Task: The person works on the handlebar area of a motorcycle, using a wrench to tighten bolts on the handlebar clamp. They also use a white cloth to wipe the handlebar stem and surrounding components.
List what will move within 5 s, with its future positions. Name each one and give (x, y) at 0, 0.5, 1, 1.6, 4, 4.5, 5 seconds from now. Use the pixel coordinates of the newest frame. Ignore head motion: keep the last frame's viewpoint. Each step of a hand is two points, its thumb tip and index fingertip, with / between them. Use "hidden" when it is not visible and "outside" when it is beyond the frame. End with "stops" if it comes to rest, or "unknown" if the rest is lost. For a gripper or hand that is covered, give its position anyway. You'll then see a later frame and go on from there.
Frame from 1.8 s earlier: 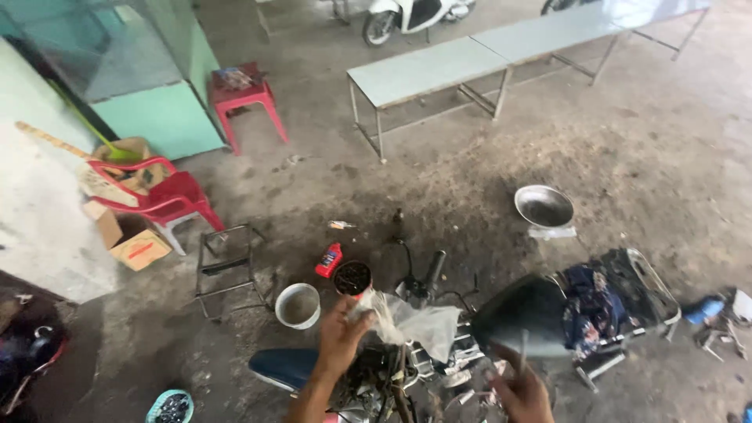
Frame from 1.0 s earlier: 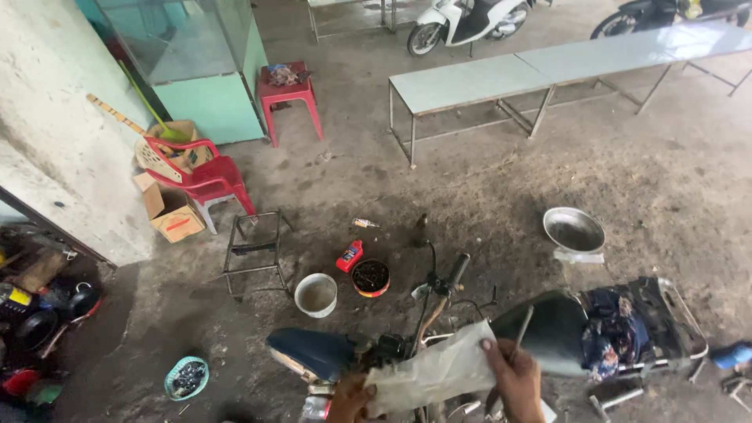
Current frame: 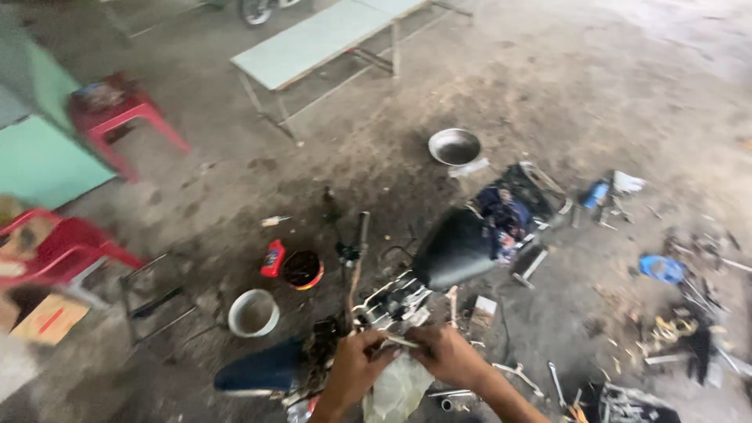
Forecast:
translucent plastic bag: (397, 388) (455, 375) (429, 394) hidden hidden (486, 299) (486, 299)
small torn piece of clear plastic: hidden hidden hidden hidden (296, 304) (341, 346) (347, 337)
long screwdriver with dark handle: (414, 344) (471, 342) (449, 351) (406, 358) (429, 338) (389, 330) (397, 320)
left hand: (396, 354)/(392, 345) (430, 342)/(428, 341) (420, 358)/(420, 348) (379, 371)/(379, 363) (295, 326)/(282, 312) (339, 352)/(322, 327) (318, 339)/(321, 337)
right hand: (411, 353)/(405, 342) (453, 350)/(451, 346) (432, 360)/(430, 354) (399, 361)/(394, 354) (398, 351)/(395, 316) (372, 351)/(369, 342) (372, 333)/(371, 335)

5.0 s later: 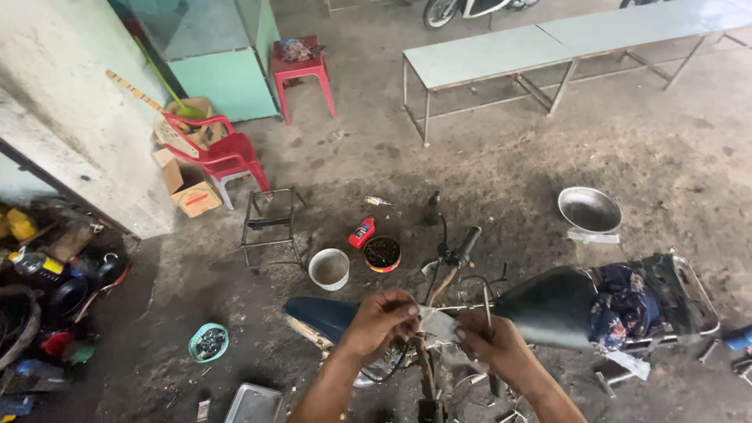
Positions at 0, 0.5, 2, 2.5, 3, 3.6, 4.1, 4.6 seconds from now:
small torn piece of clear plastic: (437, 324) (437, 327) (429, 310) (435, 311) (442, 315) (439, 329) (446, 333) (446, 346)
long screwdriver with dark handle: (490, 336) (475, 339) (464, 352) (473, 336) (480, 339) (483, 348) (497, 353) (488, 360)
left hand: (414, 311)/(416, 311) (432, 318)/(431, 317) (422, 301)/(423, 302) (430, 306)/(425, 301) (442, 345)/(445, 323) (438, 329)/(438, 321) (438, 328)/(440, 325) (450, 347)/(455, 329)
right hand: (461, 334)/(458, 336) (443, 340)/(446, 347) (436, 337)/(431, 339) (443, 326)/(435, 324) (454, 326)/(441, 325) (450, 339)/(445, 335) (466, 342)/(457, 345) (452, 364)/(449, 330)

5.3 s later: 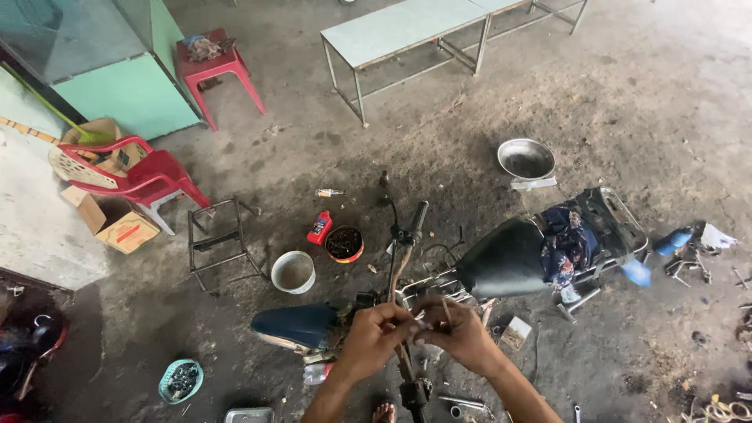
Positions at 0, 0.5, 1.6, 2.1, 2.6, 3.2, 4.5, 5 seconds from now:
small torn piece of clear plastic: (419, 323) (415, 325) (420, 393) (420, 405) (400, 374) (399, 387) hidden hidden
long screwdriver with dark handle: (452, 329) (451, 329) (440, 399) (449, 404) (466, 382) (470, 370) (503, 396) (507, 403)
left hand: (417, 328)/(415, 322) (413, 329)/(411, 318) (420, 412)/(417, 404) (415, 399)/(411, 390) (394, 377)/(402, 377) (392, 375)/(399, 375) (404, 381)/(423, 385) (392, 388)/(408, 383)
right hand: (417, 336)/(419, 327) (422, 332)/(414, 327) (423, 387)/(410, 386) (431, 386)/(417, 387) (451, 380)/(445, 379) (457, 376)/(451, 369) (475, 392)/(463, 381) (473, 401)/(458, 388)

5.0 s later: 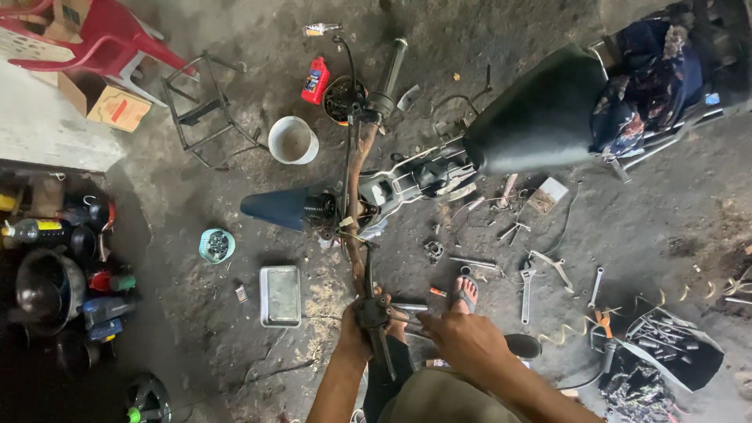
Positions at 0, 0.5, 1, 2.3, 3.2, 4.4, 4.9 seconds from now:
long screwdriver with dark handle: (472, 337) (471, 313) (464, 301) (465, 301) (437, 300) (419, 309) (466, 327)
left hand: (361, 296)/(379, 290) (357, 291)/(383, 300) (354, 290)/(370, 291) (361, 284)/(368, 277) (359, 283)/(365, 278) (357, 281)/(363, 279) (360, 281)/(378, 280)
right hand: (431, 333)/(420, 314) (440, 323)/(429, 311) (426, 307)/(426, 297) (417, 308)/(423, 304) (398, 299)/(400, 294) (387, 304)/(393, 284) (451, 318)/(451, 309)

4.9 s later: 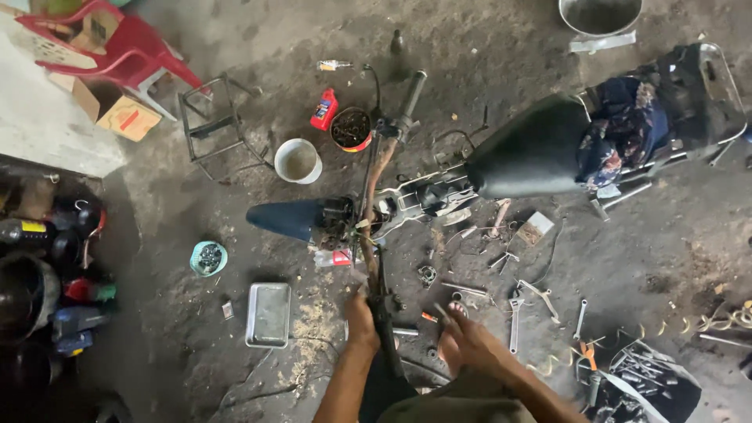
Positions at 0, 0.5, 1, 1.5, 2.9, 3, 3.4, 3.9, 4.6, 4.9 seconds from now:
long screwdriver with dark handle: (461, 331) (473, 339) (473, 329) (468, 302) (473, 307) (472, 302) (451, 302) (426, 318) stops
left hand: (362, 286)/(378, 286) (363, 287)/(383, 291) (362, 281)/(383, 285) (364, 283)/(371, 273) (364, 280)/(369, 274) (365, 279)/(370, 274) (367, 280)/(371, 275) (362, 277)/(369, 277) (359, 278)/(362, 281) (357, 278)/(361, 280)
right hand: (448, 322)/(446, 316) (433, 331)/(414, 315) (423, 322)/(425, 324) (429, 315)/(431, 314) (417, 312)/(427, 305) (416, 308)/(424, 298) (415, 301)/(427, 292) (388, 305)/(393, 303) (403, 298)/(391, 288) (404, 298)/(394, 286)

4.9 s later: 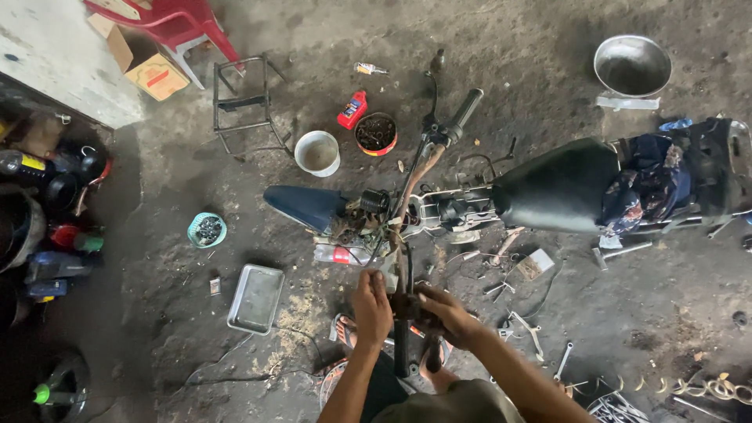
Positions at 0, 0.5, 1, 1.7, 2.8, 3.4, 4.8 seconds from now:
small torn piece of clear plastic: (390, 281) (398, 280) (405, 274) (410, 271) (421, 288) (424, 285) (416, 289)
long screwdriver with dark handle: (432, 327) (430, 319) (443, 302) (446, 295) (461, 310) (455, 312) (452, 300)
left hand: (380, 274)/(382, 277) (385, 275)/(386, 277) (392, 276)/(391, 277) (405, 307)/(385, 270) (398, 292)/(394, 278) (404, 293)/(405, 282) (412, 293)/(409, 282)
right hand: (421, 303)/(409, 290) (420, 304)/(409, 288) (406, 288)/(409, 275) (417, 272)/(428, 269) (428, 300)/(429, 293) (428, 297)/(434, 275) (430, 292)/(428, 284)

